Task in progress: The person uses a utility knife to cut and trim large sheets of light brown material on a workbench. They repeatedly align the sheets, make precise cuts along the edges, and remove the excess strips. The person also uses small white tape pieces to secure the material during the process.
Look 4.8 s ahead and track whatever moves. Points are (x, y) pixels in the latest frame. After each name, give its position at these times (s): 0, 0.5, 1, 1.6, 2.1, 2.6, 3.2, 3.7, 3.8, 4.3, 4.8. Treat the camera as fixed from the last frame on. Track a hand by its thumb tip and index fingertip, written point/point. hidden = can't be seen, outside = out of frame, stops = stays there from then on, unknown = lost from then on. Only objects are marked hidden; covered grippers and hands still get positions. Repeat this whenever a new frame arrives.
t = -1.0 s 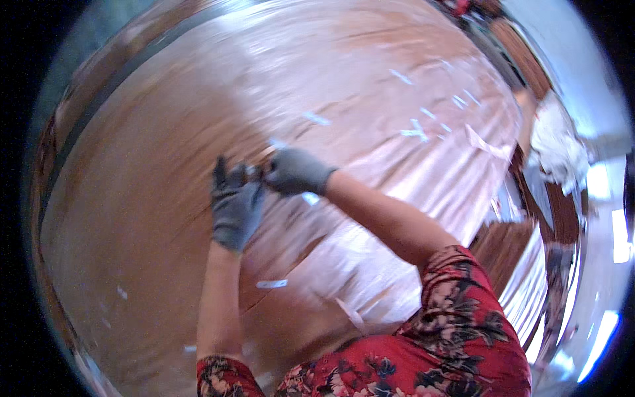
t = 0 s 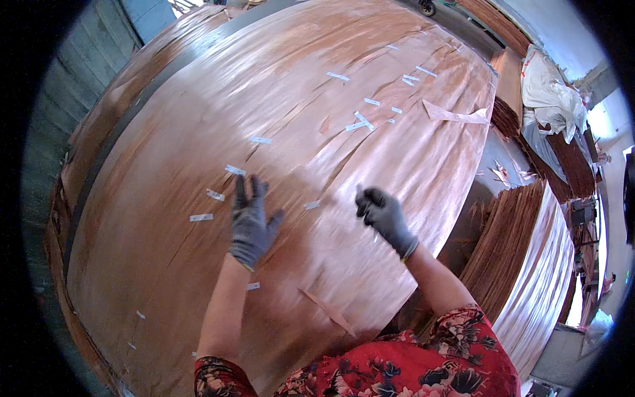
small white tape piece: (359, 190) (355, 178) (352, 167) (332, 173) (348, 189) (332, 175) (332, 181) stops
small white tape piece: hidden hidden hidden hidden hidden hidden (235, 273) (160, 275) (161, 271) (171, 271) (168, 277)
left hand: (277, 212)/(254, 178) (322, 214)/(310, 181) (320, 208)/(317, 181) (317, 207)/(316, 176) (332, 202)/(342, 177) (329, 206)/(341, 181) (198, 290)/(168, 283) (183, 280)/(155, 274) (184, 277)/(155, 269) (180, 252)/(154, 246) (177, 261)/(151, 255)
right hand: (359, 197)/(357, 201) (354, 111)/(367, 105) (355, 165)/(353, 170) (331, 173)/(346, 183) (351, 191)/(356, 200) (365, 217)/(354, 219) (254, 259)/(258, 263) (171, 260)/(186, 264) (174, 261)/(189, 261) (188, 260)/(202, 258) (208, 265)/(210, 264)

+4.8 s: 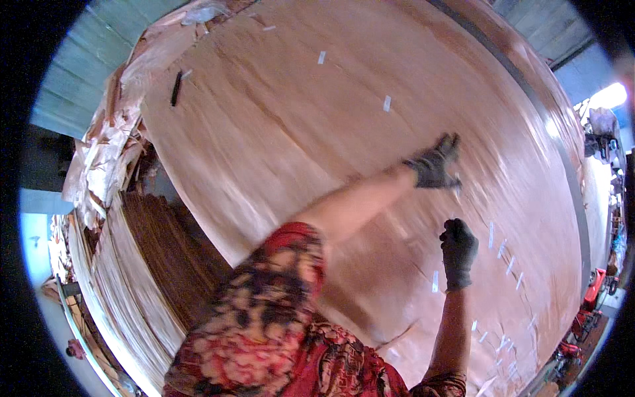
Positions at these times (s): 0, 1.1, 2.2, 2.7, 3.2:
left hand: (452, 183)/(454, 142) (295, 132)/(289, 105) (278, 123)/(276, 103) (277, 111)/(274, 94) (200, 238)/(211, 217)
right hand: (448, 225)/(446, 226) (307, 150)/(322, 150) (398, 153)/(428, 134) (304, 234)/(336, 206) (338, 239)/(355, 221)

